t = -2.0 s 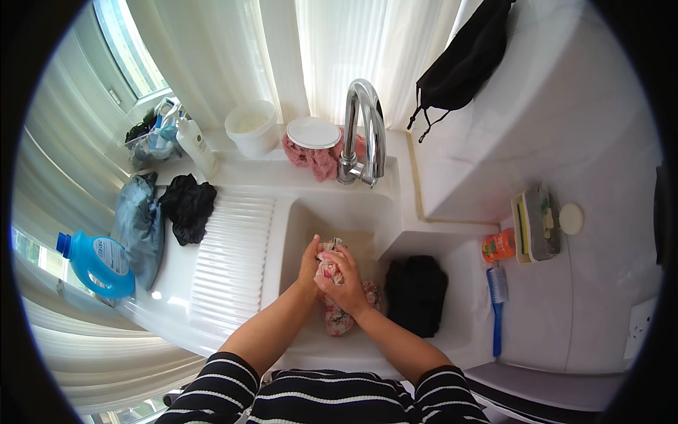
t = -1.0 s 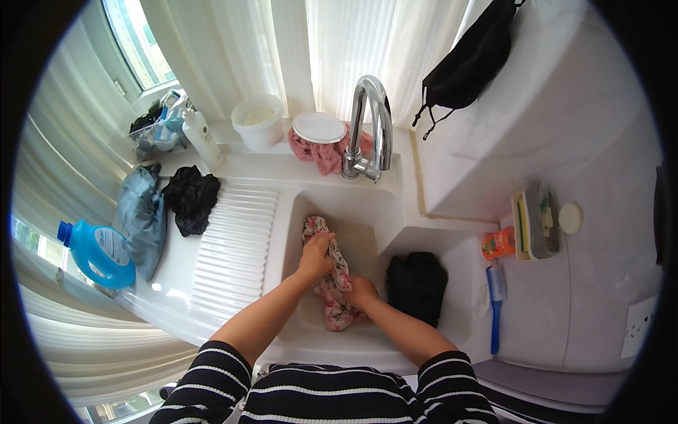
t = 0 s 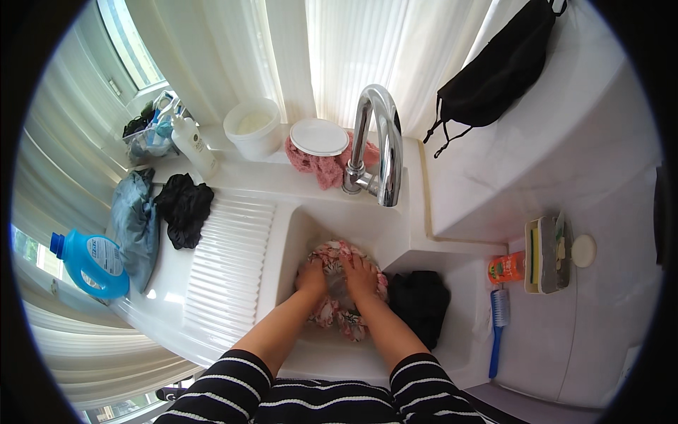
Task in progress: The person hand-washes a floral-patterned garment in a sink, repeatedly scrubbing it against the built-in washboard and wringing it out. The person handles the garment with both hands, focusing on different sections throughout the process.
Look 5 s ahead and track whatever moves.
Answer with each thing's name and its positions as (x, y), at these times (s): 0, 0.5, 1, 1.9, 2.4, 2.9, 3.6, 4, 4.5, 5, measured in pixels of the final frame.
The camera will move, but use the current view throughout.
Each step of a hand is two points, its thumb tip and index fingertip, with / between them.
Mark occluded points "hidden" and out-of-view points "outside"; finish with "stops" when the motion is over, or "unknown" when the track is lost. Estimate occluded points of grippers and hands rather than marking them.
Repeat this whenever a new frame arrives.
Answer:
pink floral garment: (341, 286) (349, 298) (346, 304) (334, 293) (330, 273) (323, 298) (330, 298) (330, 301) (332, 286) (326, 294)
left hand: (324, 285)/(319, 259) (339, 266)/(357, 272) (335, 268)/(348, 283) (326, 279)/(333, 258) (328, 267)/(319, 255) (319, 245)/(332, 255) (329, 255)/(346, 263) (326, 261)/(342, 265) (322, 257)/(315, 254) (321, 258)/(329, 266)
right hand: (342, 274)/(344, 256) (366, 280)/(357, 266) (337, 281)/(341, 284) (340, 297)/(352, 277) (341, 285)/(348, 257) (331, 276)/(329, 270) (342, 261)/(351, 258) (332, 263)/(340, 262) (354, 242)/(365, 235) (346, 268)/(344, 259)

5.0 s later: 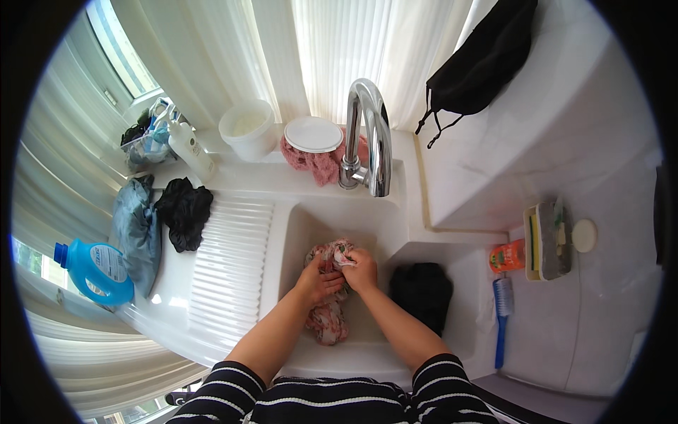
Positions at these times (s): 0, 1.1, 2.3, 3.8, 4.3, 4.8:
pink floral garment: (328, 290) (332, 296) (324, 289) (287, 288) (248, 290) (259, 249)
left hand: (322, 255)/(331, 262) (322, 253)/(338, 260) (314, 255)/(330, 256) (304, 255)/(302, 226) (224, 267)/(215, 246) (254, 233)/(248, 226)
right hand: (347, 264)/(345, 255) (338, 260)/(343, 264) (306, 293)/(305, 289) (292, 308)/(285, 266) (234, 289)/(234, 252) (250, 249)/(258, 229)

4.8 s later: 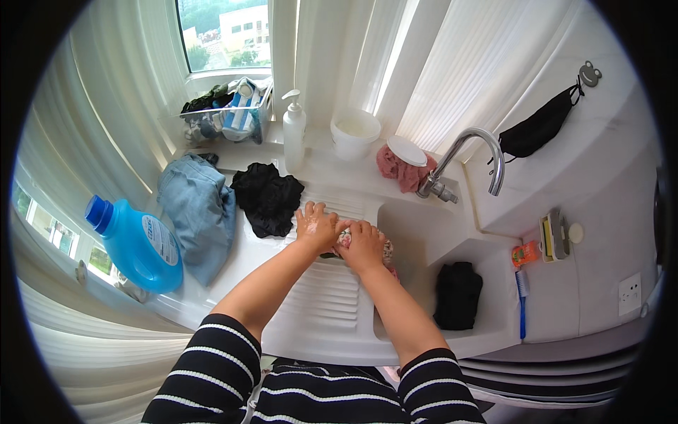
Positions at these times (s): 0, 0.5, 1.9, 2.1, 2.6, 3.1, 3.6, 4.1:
pink floral garment: (347, 242) (354, 255) (368, 256) (357, 254) (337, 229) (334, 269) (332, 273) (333, 276)
left hand: (347, 226)/(334, 221) (341, 229)/(329, 227) (356, 257)/(356, 230) (357, 257)/(363, 241) (306, 221)/(311, 219) (315, 287)/(317, 293) (322, 246)/(317, 231) (334, 234)/(330, 230)
right hand: (337, 242)/(350, 224) (330, 254)/(342, 243) (385, 255)/(393, 241) (368, 274)/(375, 257) (362, 222)/(366, 209) (363, 266)/(373, 241) (345, 243)/(357, 237) (338, 264)/(344, 253)

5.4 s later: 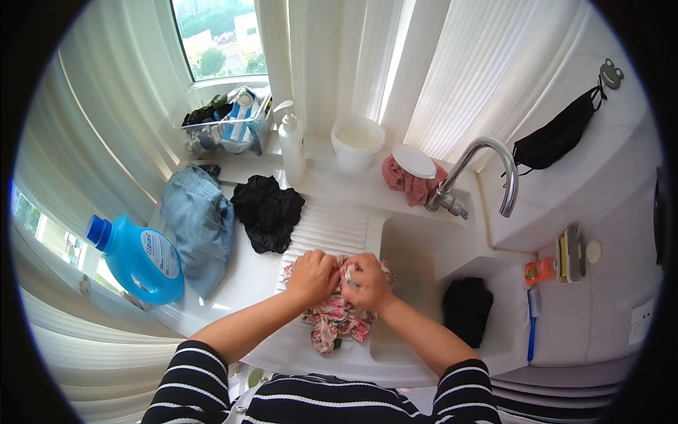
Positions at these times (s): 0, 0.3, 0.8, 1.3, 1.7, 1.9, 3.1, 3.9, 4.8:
pink floral garment: (337, 303) (334, 282) (336, 280) (335, 288) (337, 280) (335, 308) (343, 298) (338, 309) (342, 304)
left hand: (335, 272)/(330, 267) (334, 234)/(325, 236) (333, 244)/(324, 243) (328, 262)/(324, 254) (339, 244)/(329, 243) (332, 302)/(320, 300) (325, 306)/(323, 272) (321, 279)/(318, 271) (319, 283)/(318, 276)
right hand: (342, 286)/(348, 278) (341, 243)/(349, 242) (345, 235)/(358, 228) (334, 265)/(341, 249) (346, 252)/(346, 239) (342, 302)/(342, 295) (359, 286)/(378, 266) (327, 283)/(336, 282) (335, 268)/(340, 267)

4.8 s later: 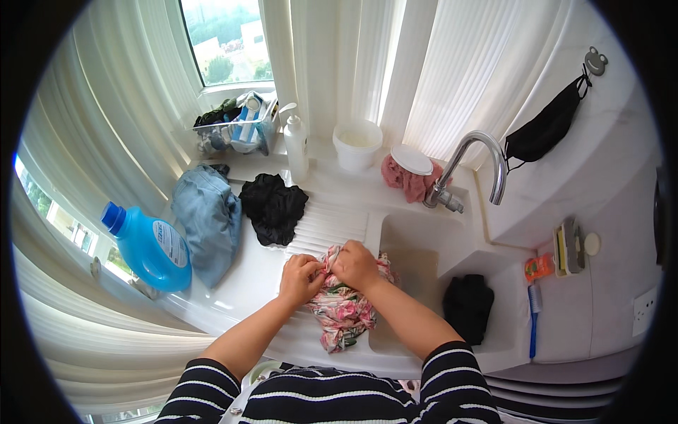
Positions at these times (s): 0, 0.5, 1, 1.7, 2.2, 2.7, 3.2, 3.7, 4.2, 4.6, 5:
pink floral garment: (343, 297) (342, 297) (342, 298) (341, 303) (341, 298) (342, 301) (331, 289) (331, 304) (329, 303) (320, 298) (329, 291)
left hand: (321, 276)/(320, 269) (323, 276)/(322, 269) (324, 276)/(323, 270) (322, 277)/(322, 270) (322, 275)/(320, 269) (363, 273)/(368, 258) (301, 237)/(296, 231) (324, 257)/(323, 250) (325, 239)/(327, 233) (320, 237)/(320, 230) (319, 255)/(309, 248)
right hand: (336, 262)/(342, 261) (346, 236)/(352, 240) (340, 240)/(344, 241) (329, 268)/(335, 270) (350, 247)/(355, 250) (369, 286)/(380, 255) (373, 254)/(381, 248) (336, 265)/(343, 253) (340, 244)/(346, 224) (344, 334)/(336, 297) (351, 299)/(341, 266)

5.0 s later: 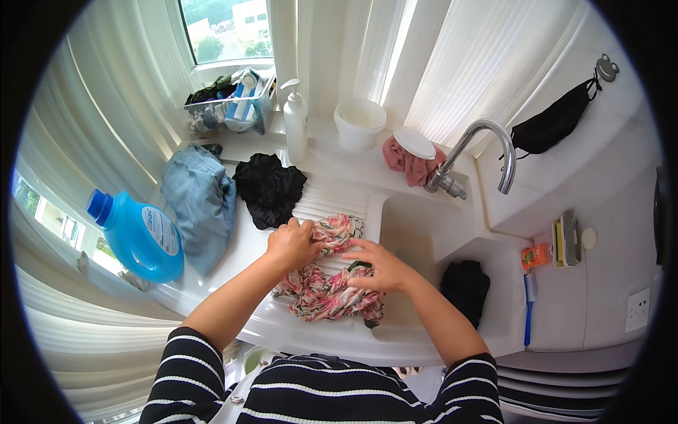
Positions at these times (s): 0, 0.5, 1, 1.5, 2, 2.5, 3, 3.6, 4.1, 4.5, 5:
pink floral garment: (328, 278) (333, 288) (331, 271) (323, 258) (330, 275) (332, 262) (325, 267) (324, 275) (324, 294) (323, 291) (327, 299)
left hand: (317, 240)/(306, 232) (319, 249)/(315, 244) (332, 228)/(322, 230) (338, 218)/(327, 212) (331, 233)/(325, 221) (324, 198)/(325, 190) (331, 204)/(320, 205) (332, 221)/(323, 220) (339, 238)/(331, 232) (338, 226)/(330, 221) (337, 267)/(330, 257)
right hand: (352, 286)/(340, 251) (337, 267)/(344, 259) (335, 239)/(340, 234) (324, 305)/(314, 287) (352, 241)/(366, 229) (360, 208)/(367, 206) (334, 216)/(345, 204) (334, 230)/(342, 218) (338, 244)/(342, 235) (342, 232)/(347, 221) (344, 271)/(341, 261)

